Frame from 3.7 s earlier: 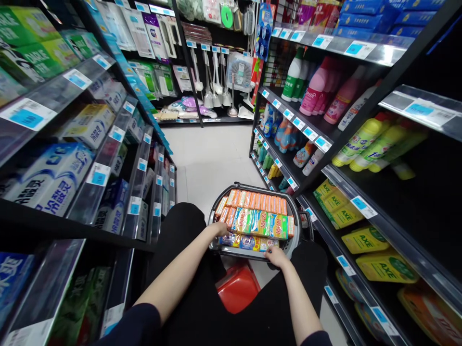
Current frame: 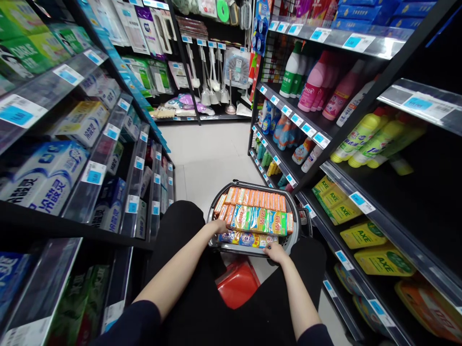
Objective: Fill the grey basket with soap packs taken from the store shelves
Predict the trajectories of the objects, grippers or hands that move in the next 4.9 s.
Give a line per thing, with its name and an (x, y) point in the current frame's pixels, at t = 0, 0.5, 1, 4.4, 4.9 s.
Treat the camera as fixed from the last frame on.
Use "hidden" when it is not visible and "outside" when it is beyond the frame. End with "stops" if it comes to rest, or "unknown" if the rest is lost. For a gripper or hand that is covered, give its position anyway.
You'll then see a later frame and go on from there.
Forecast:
grey shopping basket: (253, 218) (252, 218) (253, 228) hidden hidden

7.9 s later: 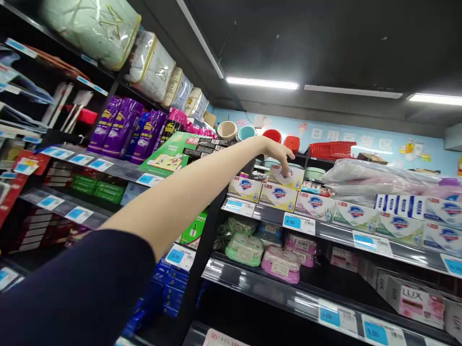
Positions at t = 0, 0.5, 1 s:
bunch of white and yellow soap boxes: (286, 175) (287, 164) hidden

